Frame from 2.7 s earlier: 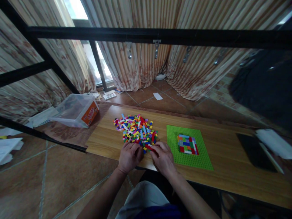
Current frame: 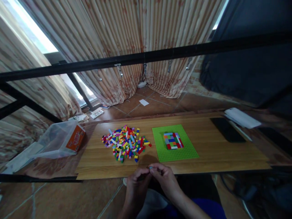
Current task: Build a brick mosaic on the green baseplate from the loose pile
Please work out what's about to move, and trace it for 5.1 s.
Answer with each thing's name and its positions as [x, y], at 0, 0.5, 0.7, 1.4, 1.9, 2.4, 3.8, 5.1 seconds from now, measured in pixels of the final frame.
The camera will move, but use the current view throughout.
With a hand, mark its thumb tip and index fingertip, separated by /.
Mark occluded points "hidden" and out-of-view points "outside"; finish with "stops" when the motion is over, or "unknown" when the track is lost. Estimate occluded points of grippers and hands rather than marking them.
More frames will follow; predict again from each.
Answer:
small light blue brick: [151, 168] [157, 166] [157, 166] [156, 165] [176, 157] [201, 140] stops
dark blue brick: hidden hidden hidden hidden [134, 140] [163, 138] [173, 135] [171, 135]
left hand: [152, 175]/[152, 175] [125, 147]/[128, 146] [123, 143]/[128, 142] [119, 131]/[121, 131] [141, 140]/[138, 139] [166, 139]/[164, 138] [172, 137]/[173, 134] [176, 138]/[177, 134]
right hand: [150, 169]/[149, 169] [155, 166]/[155, 166] [155, 167]/[155, 167] [155, 166]/[154, 166] [176, 158]/[173, 157] [200, 139]/[197, 137] stops

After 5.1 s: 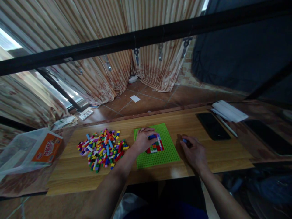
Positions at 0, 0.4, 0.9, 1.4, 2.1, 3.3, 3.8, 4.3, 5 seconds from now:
small light blue brick: [185, 141] [185, 140] [185, 140] [185, 140] [183, 140] [187, 140] [155, 136] [154, 136] [175, 142]
left hand: [157, 140]/[158, 136] [148, 140]/[152, 133] [149, 139]/[153, 135] [153, 140]/[156, 136] [154, 142]/[157, 137] [143, 135]/[143, 129] [152, 137]/[151, 133] [152, 137]/[153, 137] [134, 152]/[137, 148]
right hand: [181, 141]/[182, 138] [182, 140]/[182, 138] [182, 140]/[184, 138] [182, 140]/[183, 138] [181, 140]/[182, 138] [185, 136]/[183, 135] [155, 134]/[160, 137] [154, 135]/[160, 139] [167, 132]/[170, 135]

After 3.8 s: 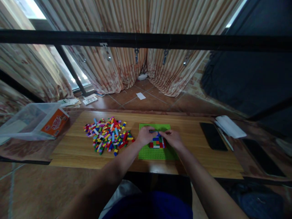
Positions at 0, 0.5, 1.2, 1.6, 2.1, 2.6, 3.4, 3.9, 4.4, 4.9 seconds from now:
small light blue brick: [158, 133] [158, 133] [178, 142] [173, 157] [167, 153] [163, 148] [157, 138] hidden hidden hidden
left hand: [156, 134]/[156, 130] [156, 134]/[157, 134] [141, 142]/[143, 140] [95, 156]/[97, 153] [92, 145]/[94, 142] [93, 146]/[96, 143] stops
right hand: [159, 132]/[163, 135] [158, 132]/[163, 137] [173, 131]/[174, 135] [170, 149]/[168, 149] [168, 154]/[167, 148] [162, 150]/[164, 146] [156, 137]/[158, 139] [156, 140]/[157, 137] [157, 143]/[156, 137] [136, 156]/[134, 152]

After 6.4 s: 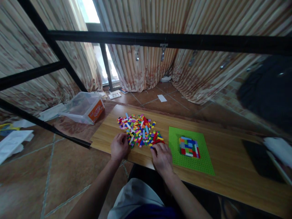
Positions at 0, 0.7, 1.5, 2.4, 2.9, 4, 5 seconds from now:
small blue brick: hidden [178, 148] [161, 144] stops
long yellow brick: [160, 139] [160, 139] [165, 140] [182, 134] [195, 139] stops
right hand: [152, 149]/[152, 148] [179, 150]/[177, 147] [166, 140]/[163, 138] [186, 137]/[182, 137] [197, 139]/[192, 139] [196, 139]/[192, 139] [156, 160]/[151, 158]

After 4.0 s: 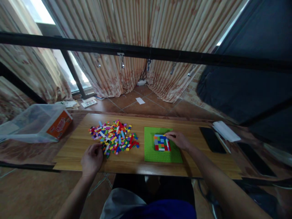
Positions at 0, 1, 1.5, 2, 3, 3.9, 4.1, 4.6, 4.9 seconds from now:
left hand: [101, 148]/[102, 146] [100, 148]/[103, 147] [101, 149]/[103, 148] [100, 150]/[103, 148] [100, 151]/[104, 148] [94, 129]/[95, 127] [99, 130]/[100, 129] [100, 137]/[103, 134] [121, 135]/[120, 131]
right hand: [167, 135]/[164, 136] [133, 164]/[128, 164] [133, 160]/[129, 160] [133, 160]/[129, 161] stops

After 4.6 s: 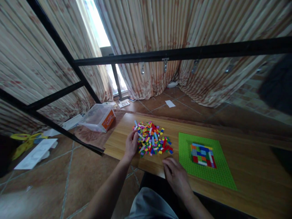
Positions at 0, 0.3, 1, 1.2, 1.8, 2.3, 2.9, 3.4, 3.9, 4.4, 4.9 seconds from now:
orange brick: hidden hidden hidden hidden hidden hidden [181, 143] [190, 146] [198, 148] stops
left hand: [137, 133]/[139, 131] [155, 136]/[154, 131] [154, 134]/[156, 132] [155, 134]/[157, 133] [156, 134]/[157, 135] [159, 134]/[160, 134] [183, 146]/[186, 143] [198, 151]/[201, 148] [196, 150]/[200, 146] [197, 151]/[200, 150] [195, 148]/[201, 140]

